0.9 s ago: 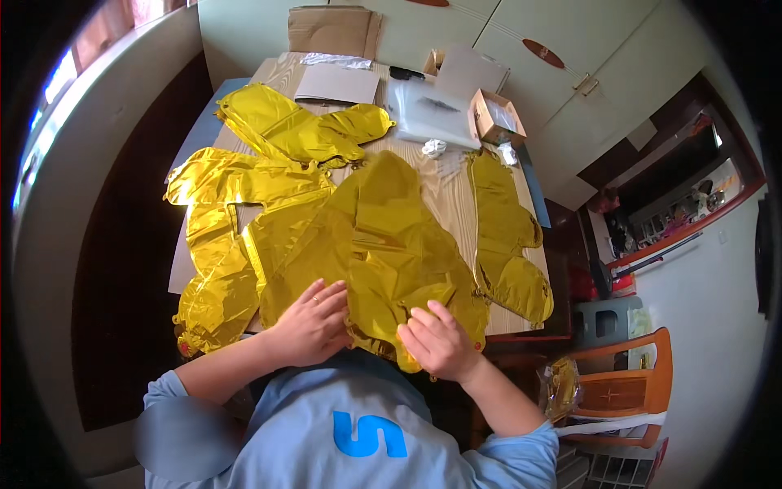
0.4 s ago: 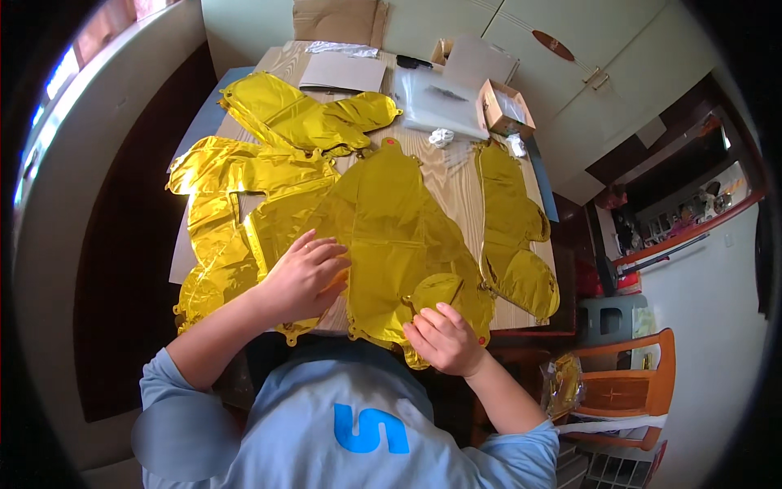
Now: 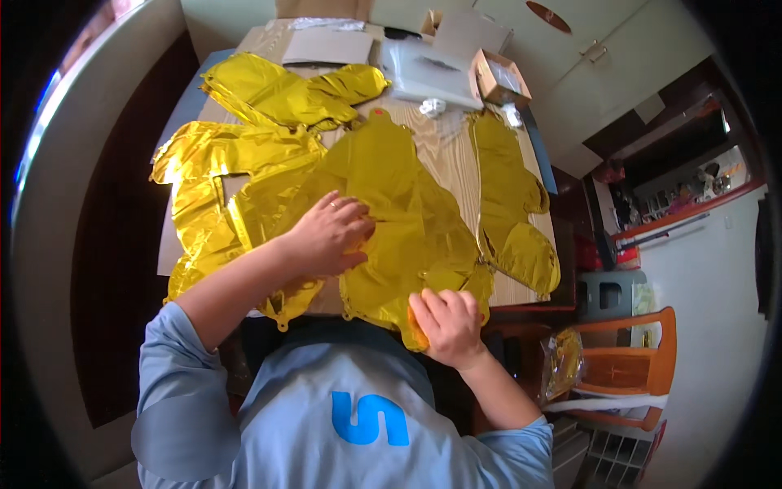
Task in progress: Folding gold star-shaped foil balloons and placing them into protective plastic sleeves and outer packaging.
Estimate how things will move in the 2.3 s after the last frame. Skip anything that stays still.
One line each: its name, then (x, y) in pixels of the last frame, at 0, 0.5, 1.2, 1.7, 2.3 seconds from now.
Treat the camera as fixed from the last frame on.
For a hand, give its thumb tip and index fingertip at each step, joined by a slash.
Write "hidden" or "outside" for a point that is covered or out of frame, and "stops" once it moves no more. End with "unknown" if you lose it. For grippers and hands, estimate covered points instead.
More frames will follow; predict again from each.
left hand: (361, 257)/(372, 222) (358, 261)/(368, 226) (384, 276)/(402, 252) (380, 275)/(403, 251) (369, 277)/(402, 251)
right hand: (417, 317)/(418, 299) (454, 349)/(447, 347) (451, 316)/(445, 316) (451, 313)/(453, 312) (390, 327)/(390, 309)

